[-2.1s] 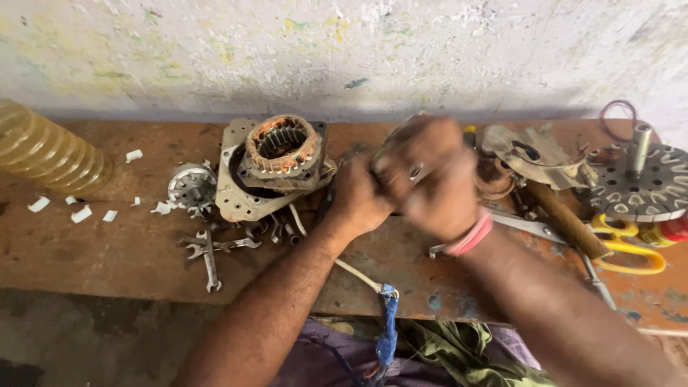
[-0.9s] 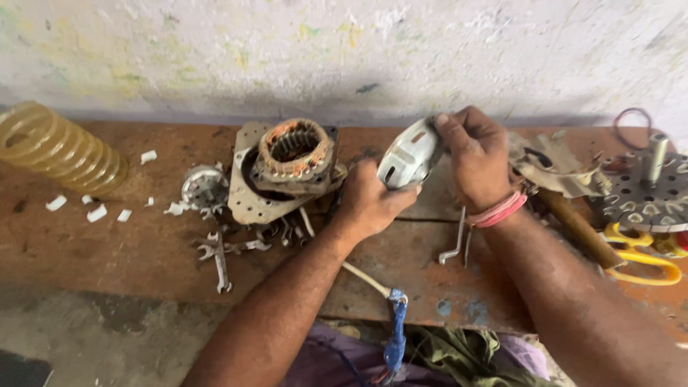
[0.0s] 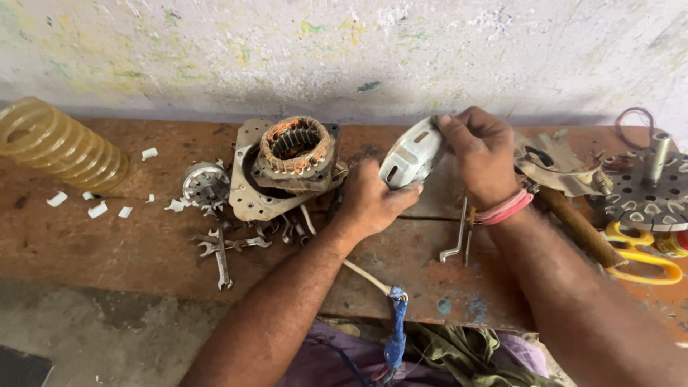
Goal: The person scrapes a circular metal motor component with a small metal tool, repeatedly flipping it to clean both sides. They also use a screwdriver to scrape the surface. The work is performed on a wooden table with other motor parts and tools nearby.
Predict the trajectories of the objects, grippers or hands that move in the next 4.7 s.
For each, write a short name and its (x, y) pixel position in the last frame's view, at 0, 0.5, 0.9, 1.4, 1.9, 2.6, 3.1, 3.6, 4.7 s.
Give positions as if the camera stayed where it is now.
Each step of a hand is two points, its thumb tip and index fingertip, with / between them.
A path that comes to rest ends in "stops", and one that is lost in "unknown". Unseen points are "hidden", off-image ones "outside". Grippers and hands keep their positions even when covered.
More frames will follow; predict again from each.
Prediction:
round silver motor end cover: (412, 154) (410, 156) (412, 160) (414, 164) (426, 160) (409, 153) (406, 153) (406, 160) (413, 163)
small dark piece of sandpaper: (436, 121) (439, 126) (435, 133) (426, 141) (449, 124) (400, 166) (397, 164) hidden (425, 134)
left hand: (414, 192)/(406, 179) (415, 189)/(410, 171) (425, 189)/(413, 173) (421, 189)/(410, 169) (428, 193)/(423, 152) (425, 188)/(414, 160) (424, 189)/(411, 158) (423, 189)/(412, 150) (424, 191)/(414, 156)
right hand: (436, 119)/(430, 129) (441, 120)/(436, 134) (441, 131)/(438, 142) (435, 141)/(433, 143) (458, 121)/(455, 126) (416, 172)/(422, 169) (410, 165)/(416, 162) (413, 148)/(417, 146) (429, 133)/(431, 133)

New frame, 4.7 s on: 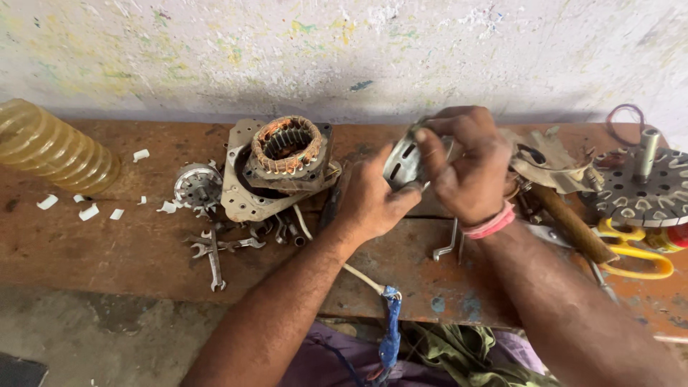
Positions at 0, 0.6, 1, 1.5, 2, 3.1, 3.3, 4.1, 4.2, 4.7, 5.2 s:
round silver motor end cover: (405, 159) (408, 156) (407, 157) (414, 152) (415, 154) (419, 157) (428, 162) (419, 175) (419, 174) (417, 153) (414, 160)
yellow-handled screwdriver: (462, 243) (462, 243) (462, 243) (462, 243) (462, 243) (462, 243) (462, 243) (462, 243) (462, 243) (462, 243) (473, 187)
small dark piece of sandpaper: (416, 129) (419, 125) (418, 124) (438, 117) (441, 120) (475, 109) (493, 106) (488, 177) (490, 213) (491, 224) (491, 235)
left hand: (417, 187)/(407, 152) (415, 188)/(404, 159) (414, 186)/(401, 159) (414, 186)/(404, 161) (415, 187)/(403, 160) (415, 186)/(410, 158) (414, 198)/(424, 166) (407, 162)/(405, 146) (403, 159)/(403, 147) (418, 181)/(411, 160) (410, 191)/(405, 154)
right hand: (420, 129)/(422, 128) (415, 130)/(420, 132) (421, 126)/(421, 130) (434, 116)/(434, 127) (439, 113)/(440, 131) (486, 99)/(478, 112) (511, 90)/(498, 106) (501, 172)/(502, 168) (500, 212)/(508, 204) (477, 237)/(486, 230) (468, 214)/(474, 193)

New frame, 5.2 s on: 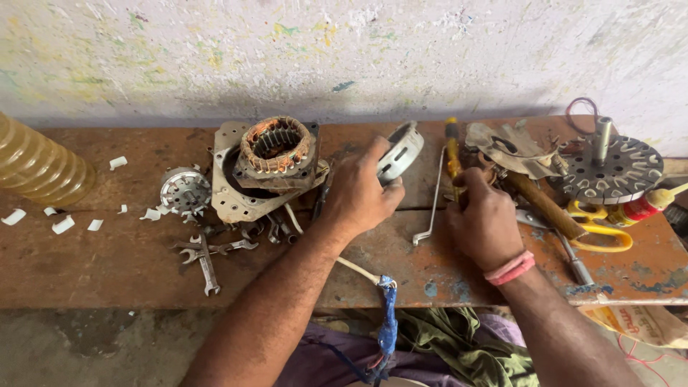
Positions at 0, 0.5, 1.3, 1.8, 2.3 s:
round silver motor end cover: (400, 153) (393, 156) (392, 163) stops
yellow-handled screwdriver: (456, 174) (563, 155) (532, 201) stops
left hand: (397, 182)/(391, 147) (391, 189)/(388, 159) (379, 192)/(376, 178) stops
right hand: (452, 201)/(456, 181) (464, 153)/(467, 151) (437, 165)/(446, 169) (439, 166)/(449, 169) (440, 169)/(446, 176)

